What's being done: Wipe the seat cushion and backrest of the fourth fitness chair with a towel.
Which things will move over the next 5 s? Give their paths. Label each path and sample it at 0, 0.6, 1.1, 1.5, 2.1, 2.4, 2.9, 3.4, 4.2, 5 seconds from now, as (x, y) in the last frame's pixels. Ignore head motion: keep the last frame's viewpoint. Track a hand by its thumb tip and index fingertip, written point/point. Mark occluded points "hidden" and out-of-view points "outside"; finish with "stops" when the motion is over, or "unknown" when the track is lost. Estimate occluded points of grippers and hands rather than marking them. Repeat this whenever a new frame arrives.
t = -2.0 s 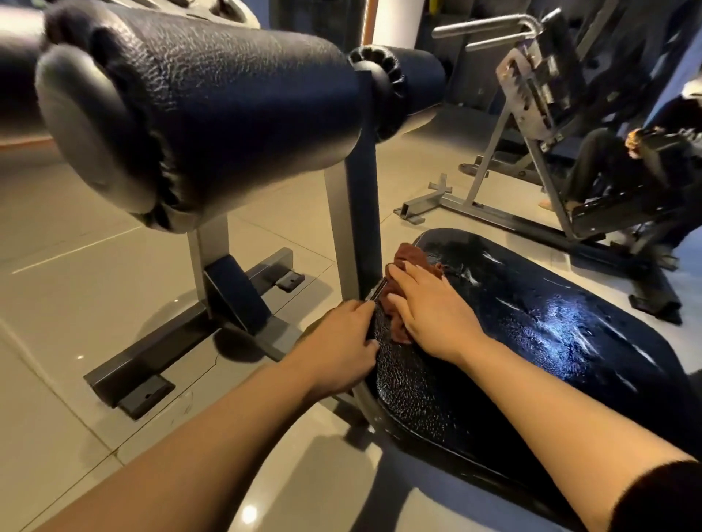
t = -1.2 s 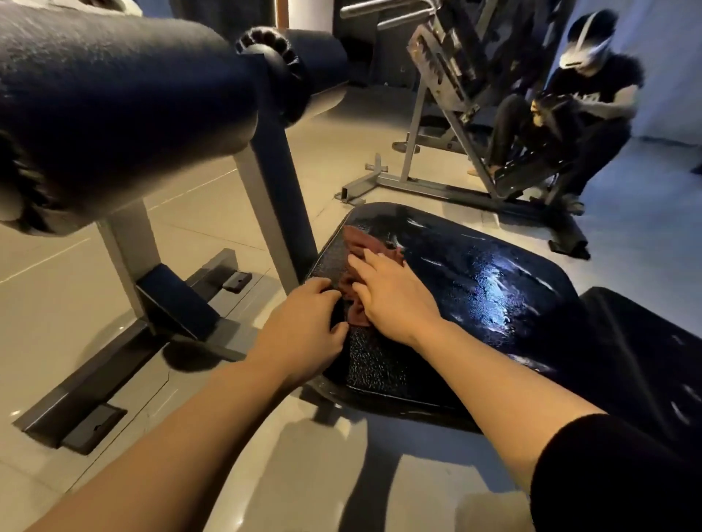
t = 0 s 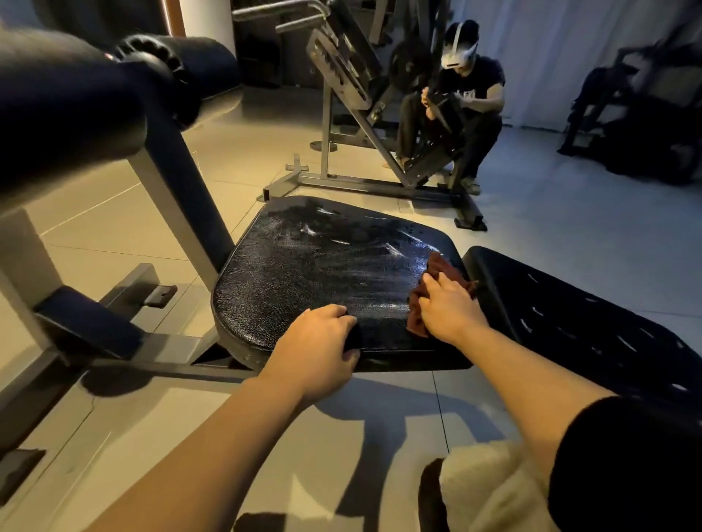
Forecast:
reddish-brown towel: (434, 281) (403, 297) (384, 293) (430, 323) (348, 299) (442, 327) (411, 319) (427, 316) (318, 274) (417, 301)
left hand: (363, 340)/(358, 311) (381, 354)/(383, 320) (350, 354)/(343, 307) (377, 369)/(371, 310) (340, 363)/(330, 328) (390, 378)/(382, 317) (392, 384)/(389, 321) (419, 385)/(416, 324) (319, 358)/(304, 318) (350, 371)/(339, 311)
right hand: (421, 294)/(424, 271) (394, 311)/(394, 281) (357, 322)/(356, 287) (429, 322)/(424, 295) (334, 336)/(326, 300) (437, 332)/(435, 302) (409, 340)/(400, 304) (423, 352)/(407, 307) (307, 330)/(310, 289) (405, 309)/(411, 289)

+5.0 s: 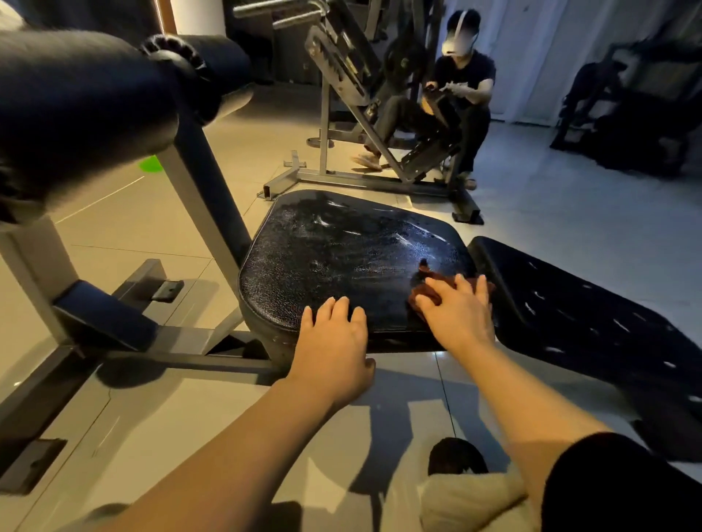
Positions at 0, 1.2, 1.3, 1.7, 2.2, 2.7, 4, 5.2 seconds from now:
reddish-brown towel: (430, 285) (452, 294) (435, 292) (450, 300) (449, 279) (443, 257) (326, 252) (381, 246)
left hand: (373, 349)/(360, 295) (434, 354)/(421, 298) (433, 356)/(421, 299) (439, 326)/(430, 290) (429, 294)/(422, 269) (431, 294)/(415, 272) (336, 299)/(323, 266) (361, 304)/(345, 271)
right hand: (419, 293)/(424, 275) (425, 313)/(437, 285) (417, 321)/(416, 289) (449, 299)/(442, 277) (447, 284)/(450, 265) (435, 273)/(437, 256) (316, 280)/(310, 267) (375, 266)/(369, 258)

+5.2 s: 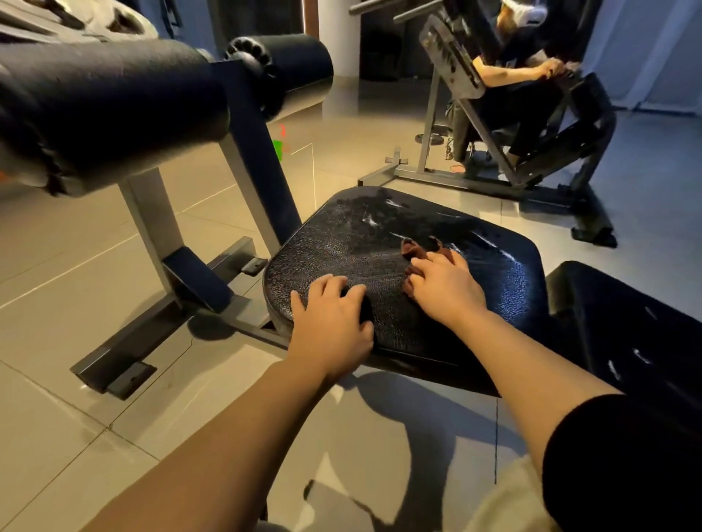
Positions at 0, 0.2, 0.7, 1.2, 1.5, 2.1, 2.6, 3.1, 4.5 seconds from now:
reddish-brown towel: (421, 255) (381, 257) (469, 276) (350, 254) (346, 217) (344, 203) (349, 200) (423, 209) (392, 185)
left hand: (371, 314)/(364, 275) (342, 316)/(329, 275) (416, 342)/(416, 296) (326, 293)/(321, 260) (325, 276)/(316, 247) (326, 242)/(328, 225) (328, 243)/(325, 225) (338, 243)/(332, 229) (339, 210)/(337, 202)
right hand: (407, 276)/(407, 265) (358, 279)/(362, 267) (461, 296)/(461, 277) (323, 281)/(333, 261) (325, 233)/(334, 215) (336, 220)/(340, 204) (336, 216)/(341, 202) (412, 225)/(420, 212) (387, 195)/(390, 193)

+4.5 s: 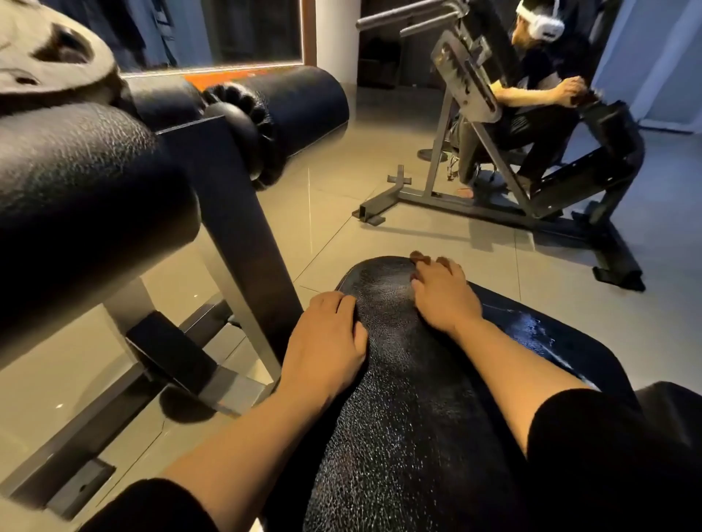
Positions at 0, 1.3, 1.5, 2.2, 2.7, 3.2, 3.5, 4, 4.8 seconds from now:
reddish-brown towel: (422, 261) (390, 261) (450, 274) (502, 299) (578, 340) (587, 340) (581, 342) (573, 360) (480, 314)
left hand: (360, 314)/(355, 295) (363, 325)/(358, 326) (418, 335)/(413, 325) (493, 374)/(479, 354) (499, 372)/(482, 354) (498, 371)/(479, 353) (496, 371)/(478, 350) (495, 371)/(476, 352) (403, 383)/(390, 341)
right hand: (417, 277)/(418, 267) (382, 279)/(382, 261) (440, 293)/(440, 280) (478, 319)/(481, 296) (553, 361)/(557, 333) (564, 363)/(568, 334) (564, 365)/(566, 336) (564, 392)/(569, 350) (450, 338)/(459, 307)

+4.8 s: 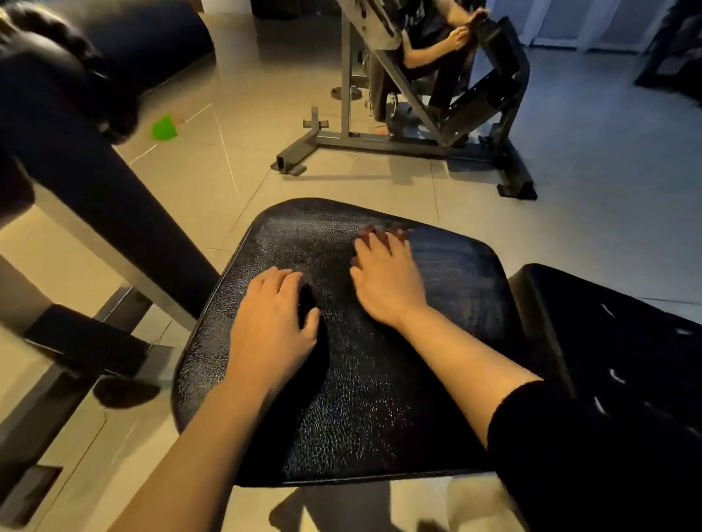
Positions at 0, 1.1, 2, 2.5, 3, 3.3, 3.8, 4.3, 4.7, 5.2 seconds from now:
reddish-brown towel: (378, 236) (313, 222) (263, 209) (387, 211) (332, 222) (274, 237) (476, 279) (337, 284) (237, 318) (496, 329)
left hand: (314, 309)/(298, 276) (294, 287)/(282, 271) (286, 280)/(274, 271) (358, 288)/(345, 270) (278, 299)/(265, 292) (275, 321)/(264, 313) (399, 376)/(380, 342) (272, 411)/(246, 364) (261, 424)/(247, 391) (435, 458)/(417, 402)
right hand: (355, 262)/(361, 234) (289, 247)/(301, 236) (257, 226)/(255, 210) (381, 226)/(383, 220) (302, 247)/(310, 230) (258, 268)/(260, 246) (464, 304)/(460, 288) (295, 316)/(305, 285) (220, 364)/(221, 320) (475, 357)/(474, 326)

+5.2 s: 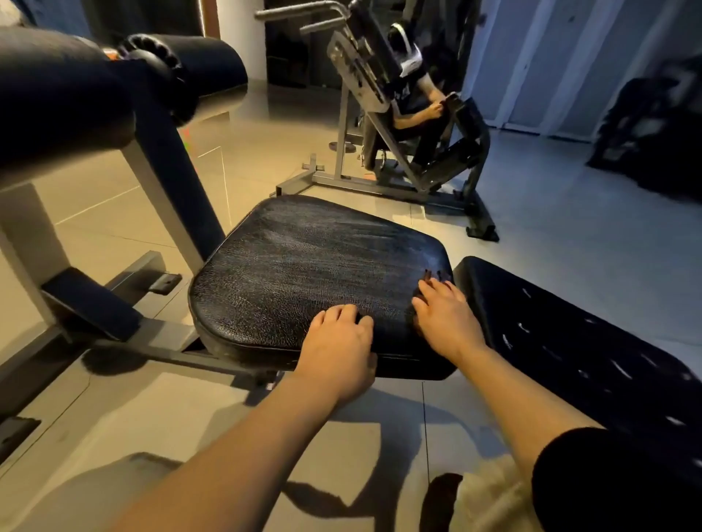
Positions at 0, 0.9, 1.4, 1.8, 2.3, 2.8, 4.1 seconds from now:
reddish-brown towel: (431, 279) (220, 266) (393, 272) (416, 272) (429, 245) (401, 240) (358, 292)
left hand: (377, 347)/(369, 316) (210, 332)/(206, 300) (370, 329)/(376, 300) (384, 311)/(383, 292) (364, 283)/(359, 265) (332, 273)/(324, 258) (332, 314)/(341, 287)
right hand: (415, 295)/(418, 281) (193, 310)/(195, 288) (380, 296)/(383, 274) (394, 290)/(403, 266) (411, 253)/(423, 244) (396, 244)/(402, 242) (354, 316)/(341, 257)

